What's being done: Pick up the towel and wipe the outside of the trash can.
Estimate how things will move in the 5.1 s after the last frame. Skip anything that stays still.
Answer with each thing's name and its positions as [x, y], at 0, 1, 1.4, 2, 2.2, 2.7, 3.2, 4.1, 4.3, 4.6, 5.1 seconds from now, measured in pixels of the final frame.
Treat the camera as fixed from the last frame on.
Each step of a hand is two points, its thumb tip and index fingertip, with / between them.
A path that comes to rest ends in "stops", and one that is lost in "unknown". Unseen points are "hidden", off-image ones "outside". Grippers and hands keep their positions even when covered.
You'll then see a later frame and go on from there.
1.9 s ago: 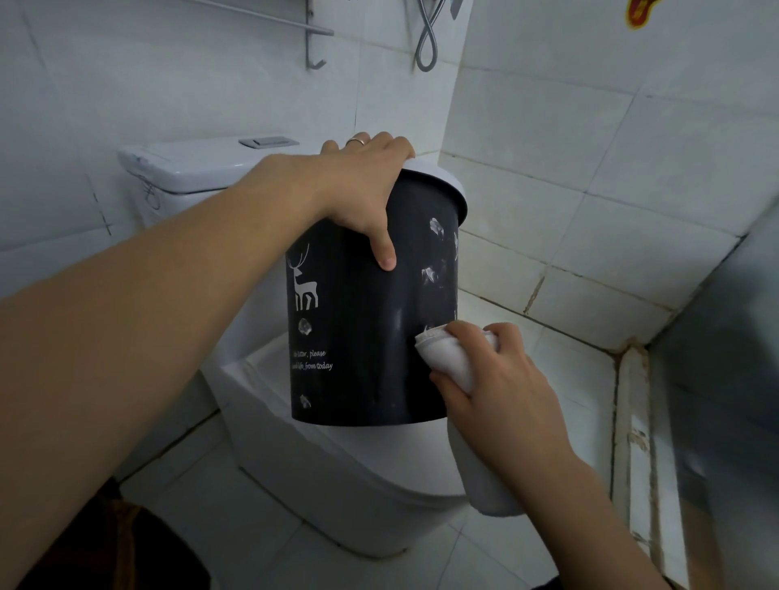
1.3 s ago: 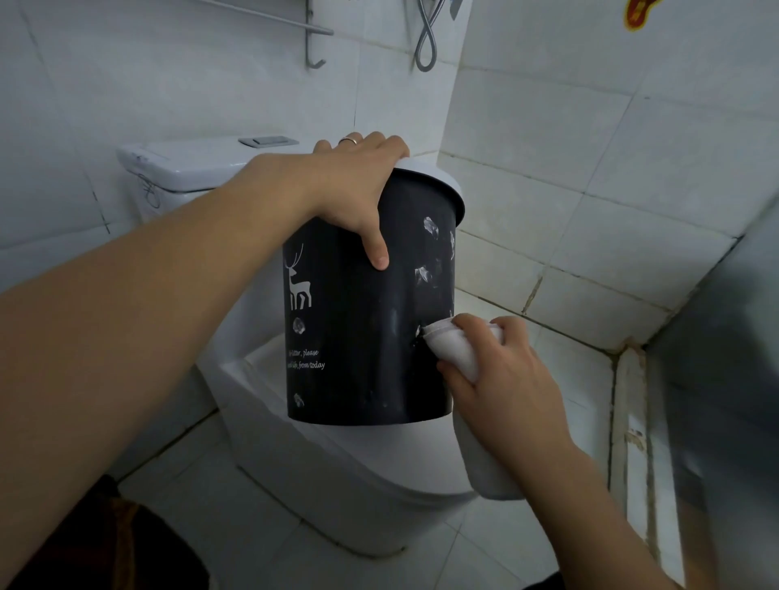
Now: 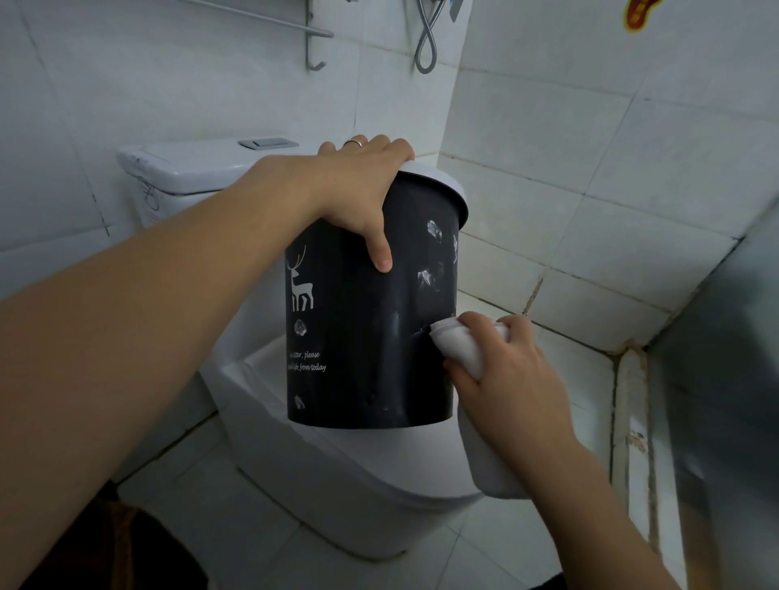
black trash can with white rim: [371, 297] [376, 301] [366, 301] [368, 307] [367, 309] stops
white towel: [478, 412] [455, 414] [468, 392] [457, 386] [459, 380] [458, 392] [453, 399] [445, 373] [454, 362] [444, 366] [440, 372]
left hand: [389, 274]/[404, 166] [395, 277]/[416, 169] [410, 244]/[394, 168] [408, 245]/[422, 174] [410, 246]/[423, 177] [414, 248]/[431, 177] [415, 246]/[431, 176] [416, 248]/[435, 177] [413, 249]/[430, 177] [413, 251]/[432, 177] [425, 220]/[414, 192]
right hand: [450, 354]/[457, 318] [423, 359]/[429, 316] [435, 335]/[447, 292] [421, 333]/[430, 286] [421, 326]/[430, 280] [418, 335]/[426, 292] [417, 346]/[422, 304] [413, 317]/[420, 279] [427, 309]/[436, 268] [412, 313]/[423, 269] [404, 314]/[413, 274]

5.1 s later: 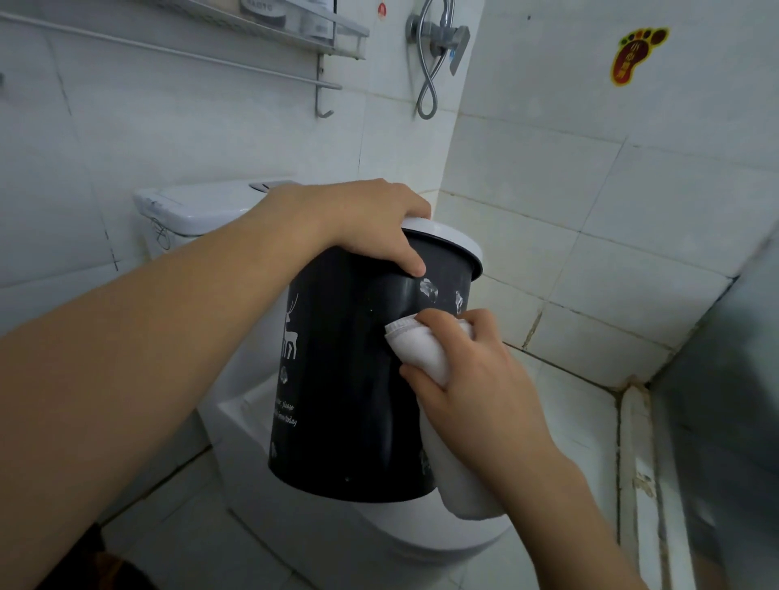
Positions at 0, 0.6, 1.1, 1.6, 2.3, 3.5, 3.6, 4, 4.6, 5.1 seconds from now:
white towel: [442, 421] [459, 365] [453, 369] [449, 381] [453, 369] [475, 353] [470, 352] [470, 352] [486, 363] [490, 372]
left hand: [427, 268]/[416, 240] [416, 272]/[407, 252] [413, 268]/[412, 245] [410, 262]/[410, 250] [417, 264]/[415, 251] [411, 257]/[413, 249] [409, 256]/[412, 249] [411, 259]/[412, 250] [424, 265]/[413, 240] [405, 257]/[393, 242]
right hand: [406, 360]/[415, 321] [426, 307]/[436, 267] [423, 315]/[431, 273] [416, 326]/[422, 283] [422, 315]/[425, 273] [454, 291]/[464, 255] [447, 289]/[459, 255] [452, 285]/[466, 256] [467, 299]/[482, 267] [471, 310]/[482, 281]

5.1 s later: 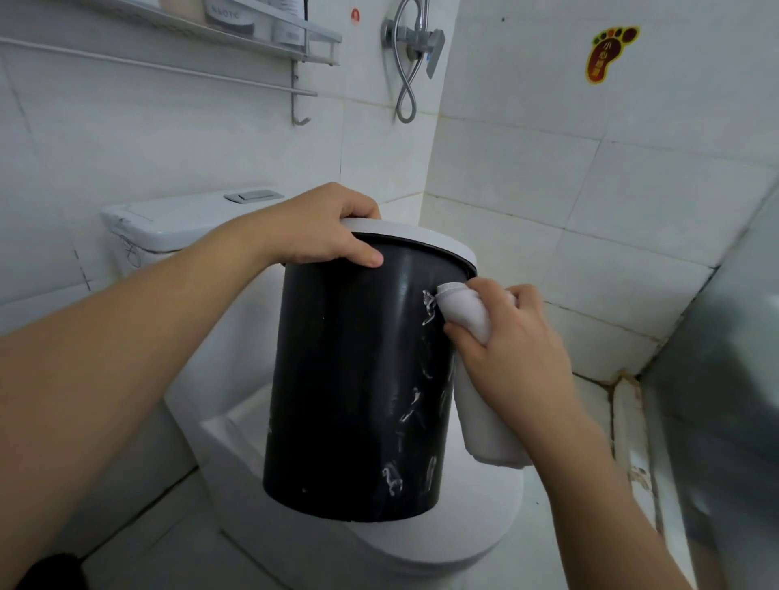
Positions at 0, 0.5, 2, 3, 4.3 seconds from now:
white towel: [475, 378] [468, 375] [457, 362] [463, 387] [445, 353]
left hand: [383, 265]/[371, 250] [394, 287]/[402, 239] [396, 291]/[413, 242] [391, 286]/[408, 240] [396, 292]/[413, 246]
right hand: [453, 316]/[463, 286] [443, 313]/[451, 284] [426, 303]/[438, 268] [438, 326]/[438, 297] [427, 292]/[433, 267]

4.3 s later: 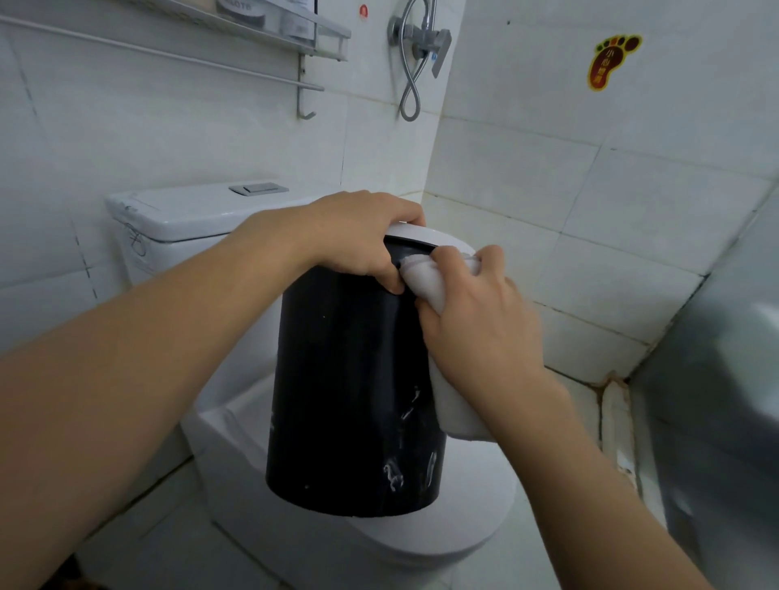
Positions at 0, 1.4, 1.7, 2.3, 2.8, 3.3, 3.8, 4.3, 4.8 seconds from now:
black trash can with white rim: [363, 366] [359, 360] [359, 357] [359, 355] [357, 350] stops
white towel: [449, 350] [457, 380] [449, 418] [455, 440] [448, 446] [447, 456] [444, 472] [450, 453] [442, 469]
left hand: [403, 290]/[420, 244] [404, 284]/[427, 220] [400, 282]/[424, 219] [399, 280]/[424, 215] [396, 276]/[415, 209] [398, 274]/[416, 210] [394, 271]/[410, 208] [398, 271]/[413, 206] [392, 270]/[405, 204]
right hand: [434, 290]/[440, 266] [430, 321]/[438, 286] [420, 360]/[428, 321] [426, 378]/[431, 341] [421, 386]/[423, 352] [420, 404]/[421, 368] [418, 433]/[418, 391] [424, 403]/[424, 367] [417, 430]/[416, 389]

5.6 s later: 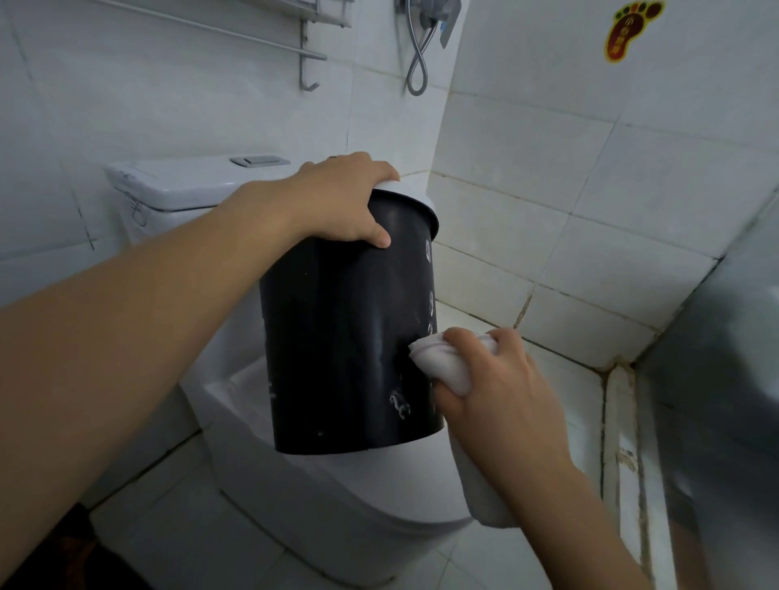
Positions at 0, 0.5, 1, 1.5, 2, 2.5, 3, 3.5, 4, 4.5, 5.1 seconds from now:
white towel: [467, 433] [457, 444] [457, 478] [456, 491] [451, 485] [452, 499] [453, 457] [461, 483] [467, 479] [427, 489] [431, 478]
left hand: [389, 240]/[396, 174] [383, 292]/[387, 183] [394, 292]/[398, 186] [390, 291]/[395, 184] [390, 289]/[391, 184] [398, 290]/[396, 188] [401, 273]/[390, 165] [385, 271]/[375, 175] [395, 273]/[391, 176] [400, 272]/[385, 184] [407, 272]/[385, 191]
right hand: [442, 377]/[440, 343] [429, 385]/[429, 352] [428, 450]/[428, 403] [426, 457]/[424, 408] [423, 452]/[420, 404] [422, 476]/[418, 418] [423, 411]/[423, 371] [427, 437]/[426, 397] [435, 416]/[432, 381] [397, 494]/[394, 427] [410, 490]/[399, 428]

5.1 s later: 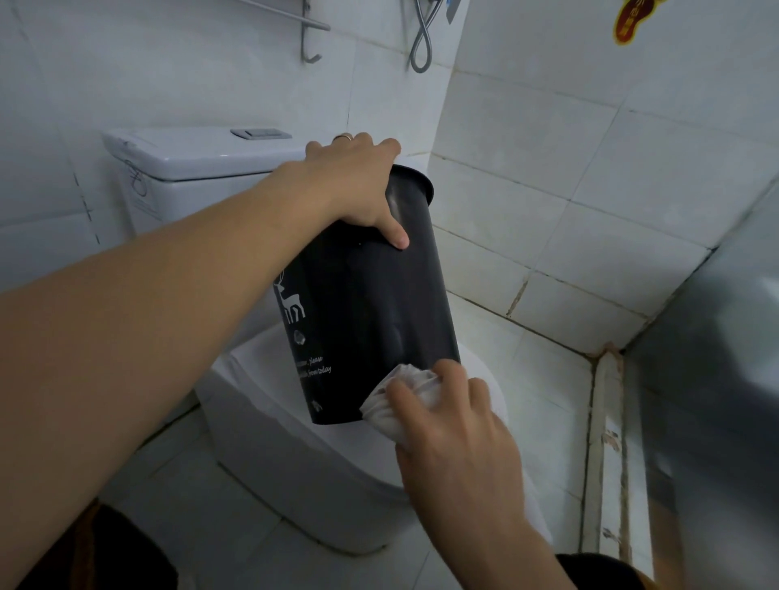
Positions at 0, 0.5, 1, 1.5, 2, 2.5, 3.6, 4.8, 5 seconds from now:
black trash can with white rim: [364, 287] [357, 287] [352, 284] [359, 287] [351, 284] [350, 284] [350, 286] [343, 291] [343, 289]
white towel: [428, 445] [476, 435] [451, 441] [442, 452] [442, 439] [436, 439] [450, 458] [429, 454] [429, 449]
left hand: [409, 248]/[388, 166] [401, 246]/[380, 159] [375, 239]/[363, 158] [414, 251]/[407, 161] [402, 242]/[390, 164] [402, 243]/[391, 162] [402, 245]/[391, 162] [397, 259]/[390, 161] [395, 260]/[386, 162]
right hand: [408, 456]/[398, 398] [454, 408]/[448, 361] [429, 402]/[424, 357] [416, 408]/[420, 356] [417, 390]/[419, 348] [410, 393]/[413, 349] [423, 400]/[423, 364] [399, 403]/[404, 358] [405, 397]/[407, 356]

